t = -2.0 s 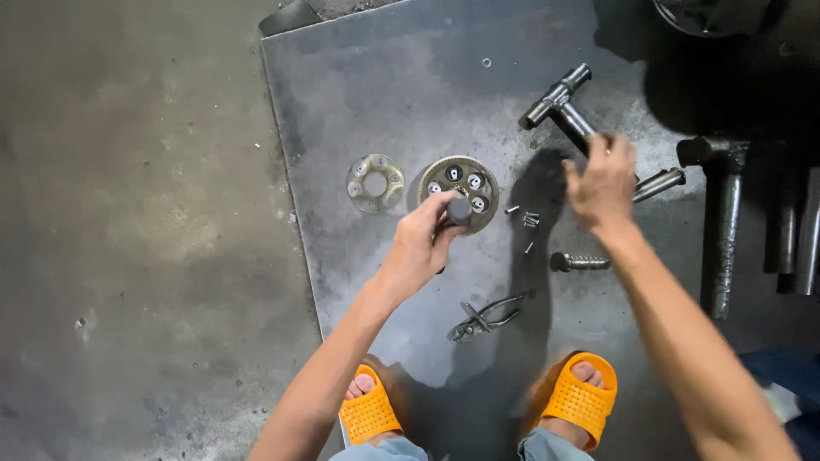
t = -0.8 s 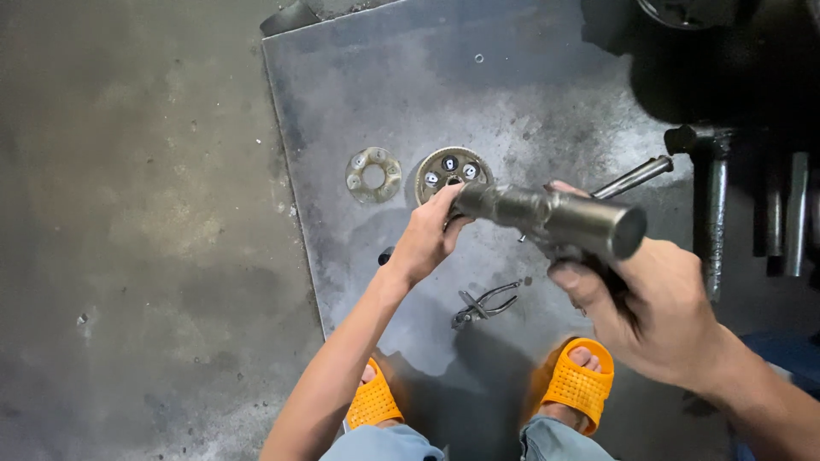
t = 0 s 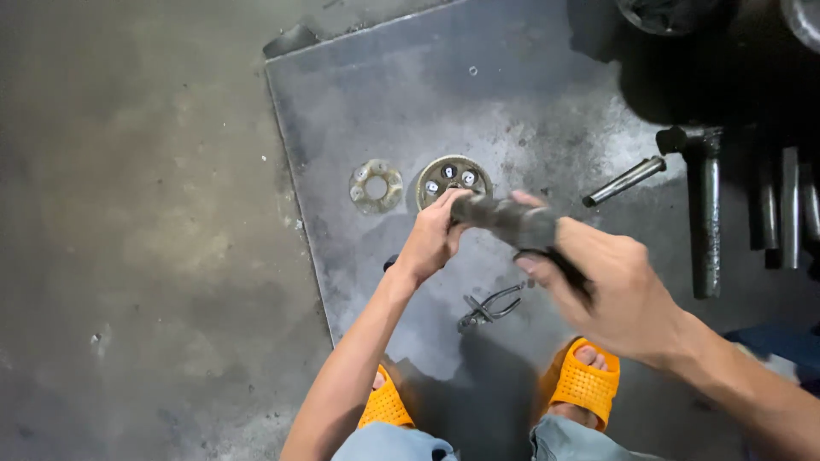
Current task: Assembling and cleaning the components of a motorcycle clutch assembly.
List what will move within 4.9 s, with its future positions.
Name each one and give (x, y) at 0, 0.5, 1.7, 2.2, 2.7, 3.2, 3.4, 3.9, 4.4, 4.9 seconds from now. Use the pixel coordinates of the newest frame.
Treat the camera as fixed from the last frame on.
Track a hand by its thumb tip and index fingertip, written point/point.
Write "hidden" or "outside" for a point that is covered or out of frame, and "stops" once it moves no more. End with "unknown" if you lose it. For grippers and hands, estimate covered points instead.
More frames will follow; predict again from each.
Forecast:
T-shaped steel hammer: (532, 238) (499, 229) (564, 115) (564, 115) (564, 115) (564, 115) (564, 115) (564, 115) (561, 116) (611, 164)
steel punch rod with collar: (457, 211) (452, 217) (356, 230) (350, 236) (350, 236) (350, 242) (331, 227) (447, 164) (475, 179) (482, 191)
black rubber damper: hidden hidden (441, 250) (444, 262) (492, 206) (477, 199) (480, 199) (472, 199) stops
left hand: (469, 225)/(476, 199) (462, 225)/(469, 195) (377, 225)/(345, 214) (406, 247)/(405, 234) (438, 230)/(430, 238) (358, 235)/(345, 229) (338, 221)/(328, 210) (462, 188)/(458, 155) (483, 202)/(486, 174) (483, 213)/(490, 181)
right hand: (527, 263)/(514, 219) (506, 252)/(493, 199) (483, 241)/(477, 228) (443, 273)/(441, 251) (486, 225)/(483, 201) (480, 213)/(479, 195) (479, 215)/(481, 191) (509, 183)/(513, 155) (568, 145)/(581, 135) (609, 205)/(612, 195)

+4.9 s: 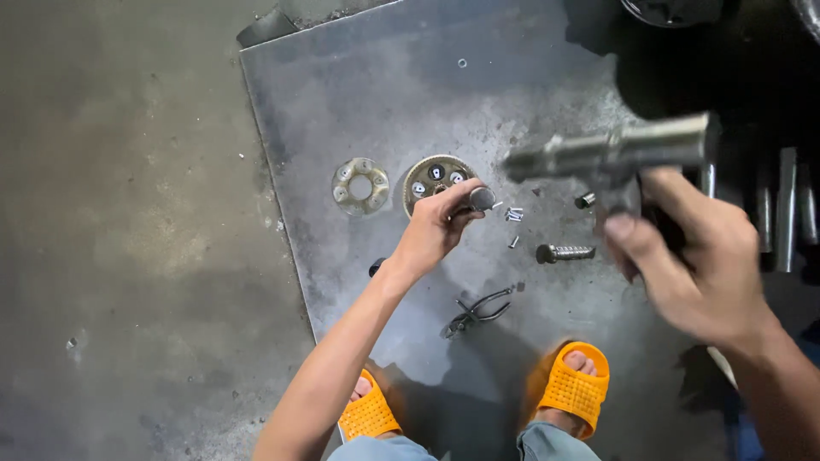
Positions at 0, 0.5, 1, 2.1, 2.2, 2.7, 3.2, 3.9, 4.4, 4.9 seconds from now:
T-shaped steel hammer: (620, 186) (598, 256) (522, 236) (555, 126) (558, 122) (548, 125) stops
steel punch rod with collar: (475, 200) (470, 206) (462, 212) (311, 211) (316, 233) (344, 252) (343, 262) (343, 262) (343, 262) (355, 256)
black rubber damper: (412, 252) (412, 252) (412, 252) (412, 252) (412, 252) (415, 244) (425, 278) (445, 265) (459, 226) (422, 182)
left hand: (476, 219)/(483, 186) (472, 222)/(482, 183) (473, 220)/(482, 187) (329, 205)/(318, 196) (332, 226)/(321, 221) (364, 250)/(345, 246) (434, 280)/(436, 271) (441, 270)/(450, 270) (397, 245)/(387, 261) (375, 257)/(351, 244)
right hand: (612, 222)/(616, 210) (574, 265)/(579, 215) (540, 249)/(527, 193) (564, 142)/(565, 119) (562, 143)/(563, 133) (438, 258)/(422, 239) (430, 296)/(424, 267) (444, 277)/(439, 249) (457, 240)/(446, 218) (440, 194)/(422, 168)

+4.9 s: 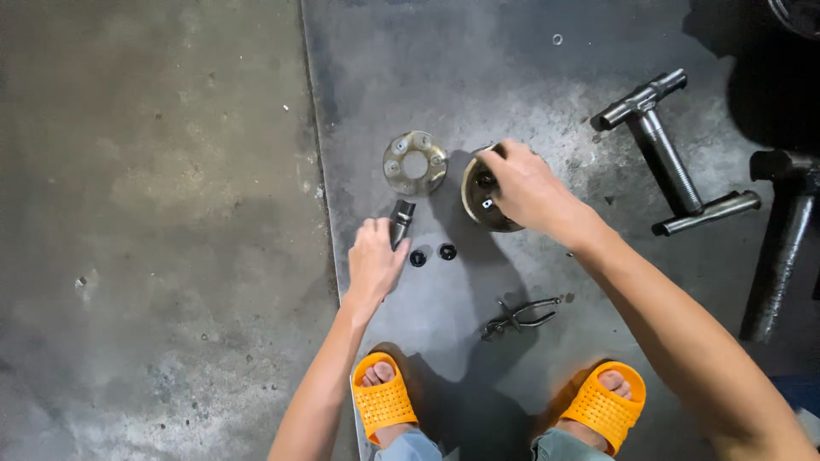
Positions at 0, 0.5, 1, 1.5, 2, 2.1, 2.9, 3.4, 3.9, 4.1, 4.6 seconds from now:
T-shaped steel hammer: (657, 137) (657, 137) (653, 131) (649, 131) (673, 189) (638, 230) (553, 254) (649, 119) (655, 139) stops
steel punch rod with collar: (392, 245) (360, 210) (471, 176) (492, 175) (499, 190) (500, 198) (481, 198) (417, 187) (367, 243) (377, 243) (384, 260)
black rubber damper: (447, 252) (447, 252) (447, 252) (447, 252) (447, 252) (447, 252) (447, 252) (447, 252) (447, 252) (438, 256) (465, 295)
left hand: (410, 245)/(386, 228) (345, 198)/(335, 182) (473, 188)/(478, 160) (486, 194)/(497, 163) (482, 205)/(501, 168) (481, 210)/(504, 174) (481, 210)/(494, 179) (435, 178)/(417, 164) (381, 235)/(361, 234) (394, 236)/(366, 226) (464, 280)/(472, 274)
right hand: (498, 193)/(483, 159) (485, 188)/(491, 174) (628, 144)/(658, 116) (651, 150)/(661, 148) (637, 221)/(641, 197) (631, 268)/(646, 207) (561, 291)/(558, 215) (632, 162)/(656, 118) (571, 204)/(574, 209) (454, 277)/(443, 250) (461, 299)/(462, 279)

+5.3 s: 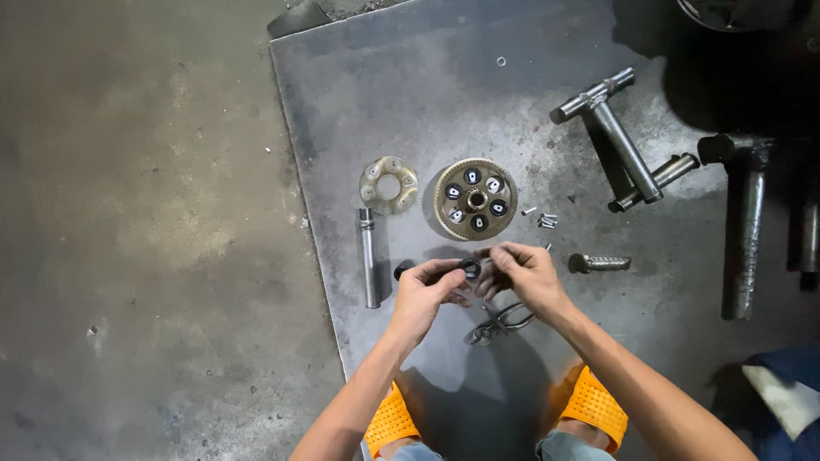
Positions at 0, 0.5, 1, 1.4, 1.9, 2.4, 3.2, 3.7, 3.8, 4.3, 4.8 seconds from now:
T-shaped steel hammer: (611, 128) (611, 128) (611, 128) (611, 128) (611, 128) (595, 121) (625, 179) (564, 210) (604, 234) (602, 217) (610, 246)
steel punch rod with collar: (369, 257) (369, 257) (369, 257) (369, 257) (358, 257) (438, 187) (498, 176) (479, 183) (477, 185) (484, 182) (481, 192)
black rubber damper: (470, 269) (472, 269) (470, 276) (514, 194) (491, 184) (481, 187) stops
left hand: (466, 271)/(464, 263) (467, 273)/(466, 267) (476, 286)/(467, 273) (393, 235)/(379, 252) (364, 249)/(352, 249) (458, 204)/(451, 170) (492, 197)/(504, 165) (483, 206)/(494, 177) (480, 204)/(492, 184) (488, 201)/(498, 169) (482, 203)/(498, 181)
right hand: (493, 250)/(479, 254) (480, 273)/(482, 255) (473, 292)/(473, 272) (521, 207)/(508, 185) (497, 196)/(488, 175) (577, 132)/(594, 98) (611, 203)/(609, 158) (563, 242)/(562, 174) (570, 247)/(574, 194) (592, 246)/(594, 227) (583, 268)/(594, 222)

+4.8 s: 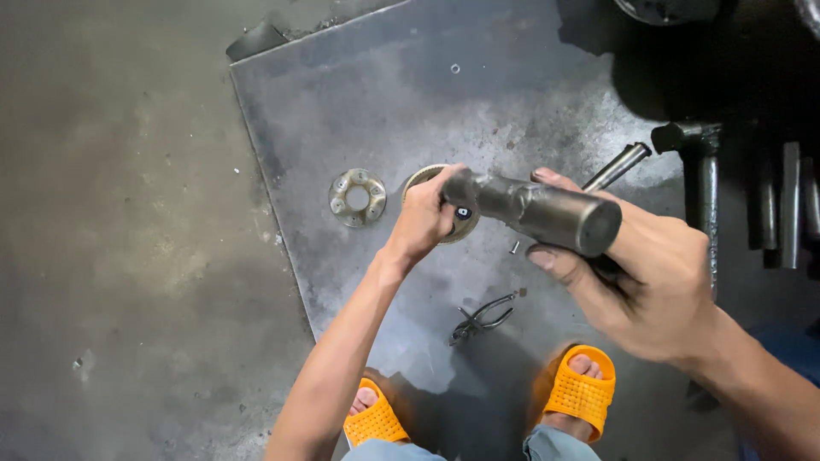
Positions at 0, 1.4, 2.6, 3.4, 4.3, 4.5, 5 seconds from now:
T-shaped steel hammer: (564, 233) (523, 196) (561, 137) stops
steel punch rod with collar: (452, 192) (456, 184) (355, 285) (353, 295) (362, 290) (337, 269) (367, 219)
black rubber damper: hidden hidden (388, 264) (417, 268) (427, 225) (428, 224) (421, 228)
left hand: (456, 203)/(469, 181) (454, 205)/(468, 168) (355, 269)/(343, 265) (421, 273)/(423, 260) (370, 282)/(359, 285) (350, 260)/(346, 257) (389, 226)/(373, 207)
right hand: (539, 256)/(543, 210) (522, 222)/(517, 191) (397, 273)/(387, 252) (441, 279)/(425, 249) (443, 228)/(439, 220) (442, 227)/(440, 217) (434, 224)/(424, 209)

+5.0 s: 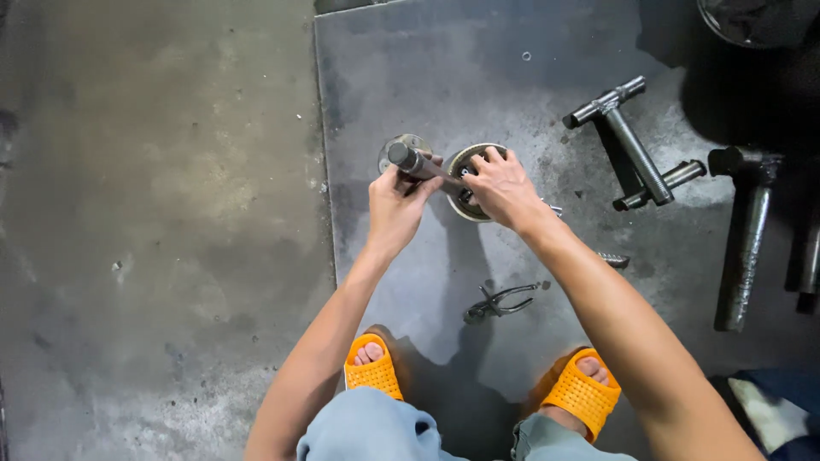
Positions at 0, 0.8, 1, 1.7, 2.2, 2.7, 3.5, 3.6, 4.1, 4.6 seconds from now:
T-shaped steel hammer: (624, 133) (626, 134) (636, 165) (565, 221) (524, 210) (581, 231) (621, 276) (543, 226) (630, 146) (620, 110)
steel punch rod with collar: (424, 169) (464, 185) (473, 188) (477, 206) (475, 203) (470, 198) (487, 200) (487, 200) (390, 174) (409, 188)
left hand: (443, 181)/(432, 159) (469, 201)/(475, 174) (472, 207)/(479, 175) (473, 219)/(485, 194) (473, 218)/(485, 188) (468, 214)/(478, 185) (485, 219)/(499, 183) (482, 219)/(500, 182) (405, 187)/(397, 177) (421, 203)/(416, 173)
right hand: (478, 200)/(471, 182) (631, 163)/(634, 159) (606, 179)/(609, 174) (537, 239)/(538, 192) (521, 233)/(508, 179) (566, 250)/(561, 202) (583, 283)/(602, 218) (551, 257)/(550, 199) (629, 168)/(641, 115) (631, 125)/(625, 92)

